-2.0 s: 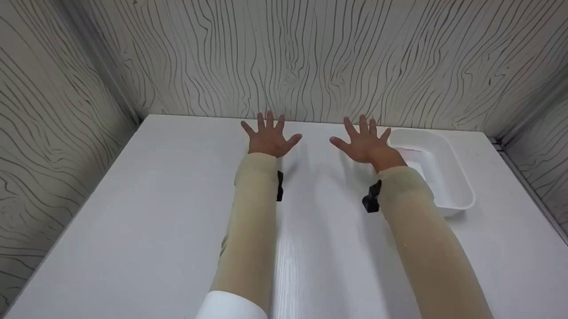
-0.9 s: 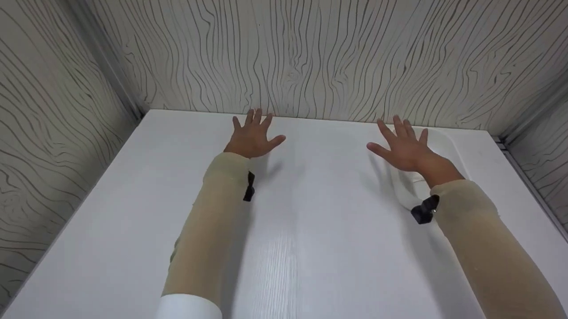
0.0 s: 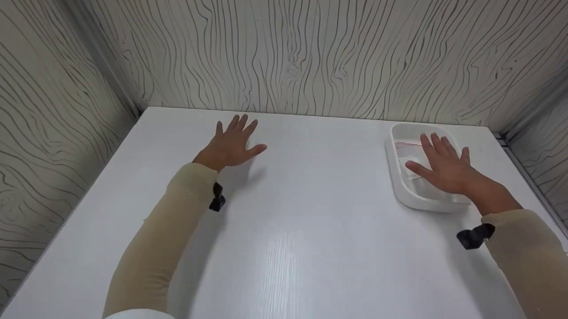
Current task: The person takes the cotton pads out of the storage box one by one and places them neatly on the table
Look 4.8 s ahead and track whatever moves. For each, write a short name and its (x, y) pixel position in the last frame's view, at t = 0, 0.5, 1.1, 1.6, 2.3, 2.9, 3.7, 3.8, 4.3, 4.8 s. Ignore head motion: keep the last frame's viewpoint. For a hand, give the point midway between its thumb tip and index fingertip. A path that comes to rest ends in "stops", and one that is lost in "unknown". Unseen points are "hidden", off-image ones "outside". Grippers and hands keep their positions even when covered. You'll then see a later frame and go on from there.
white plastic storage box: (421, 161) (421, 161) (421, 161) (421, 161) (418, 167) (416, 171) (395, 176) (391, 177) (381, 181) (378, 184)
right hand: (421, 157) (442, 172) (453, 187) (453, 187) unknown

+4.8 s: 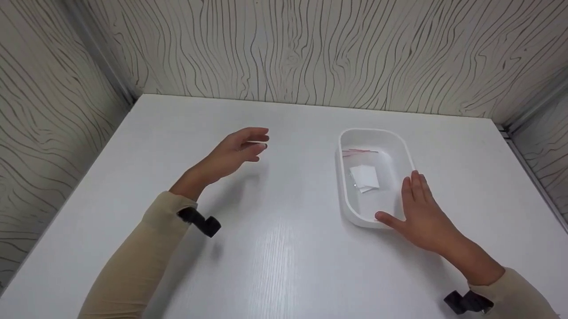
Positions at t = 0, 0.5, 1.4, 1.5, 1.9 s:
left hand: (274, 147) (289, 148) (326, 139) (332, 138) (345, 136)

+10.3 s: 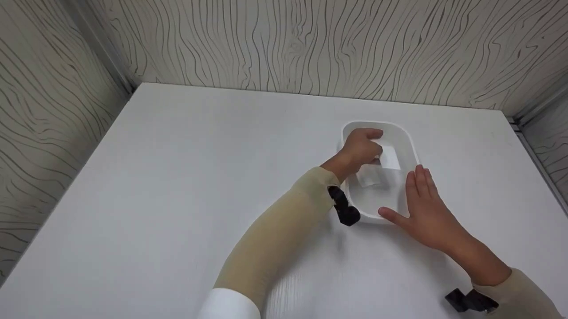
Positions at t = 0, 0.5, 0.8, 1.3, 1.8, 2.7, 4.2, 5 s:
cotton pad in clear zip bag: (388, 157) (378, 155) (374, 156) (369, 157) (358, 159) (338, 161) (294, 158) (273, 159)
left hand: (388, 151) (379, 149) (375, 149) (372, 150) (361, 153) (343, 156) (300, 155) (278, 156)

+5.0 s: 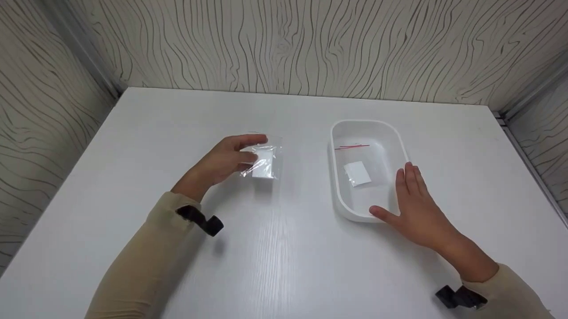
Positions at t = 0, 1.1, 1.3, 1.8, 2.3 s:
cotton pad in clear zip bag: (263, 160) (227, 160) (224, 161) (213, 162) hidden
left hand: (268, 157) (233, 157) (231, 158) (218, 159) unknown

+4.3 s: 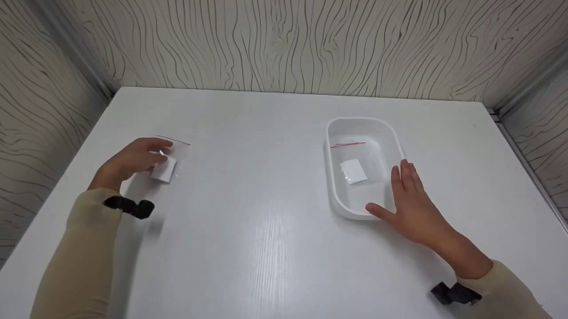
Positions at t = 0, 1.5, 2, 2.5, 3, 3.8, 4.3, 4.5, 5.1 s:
left hand: (175, 160) (171, 152) (173, 148) (180, 146) (189, 148) (210, 150) (219, 152) (222, 152) (230, 150)

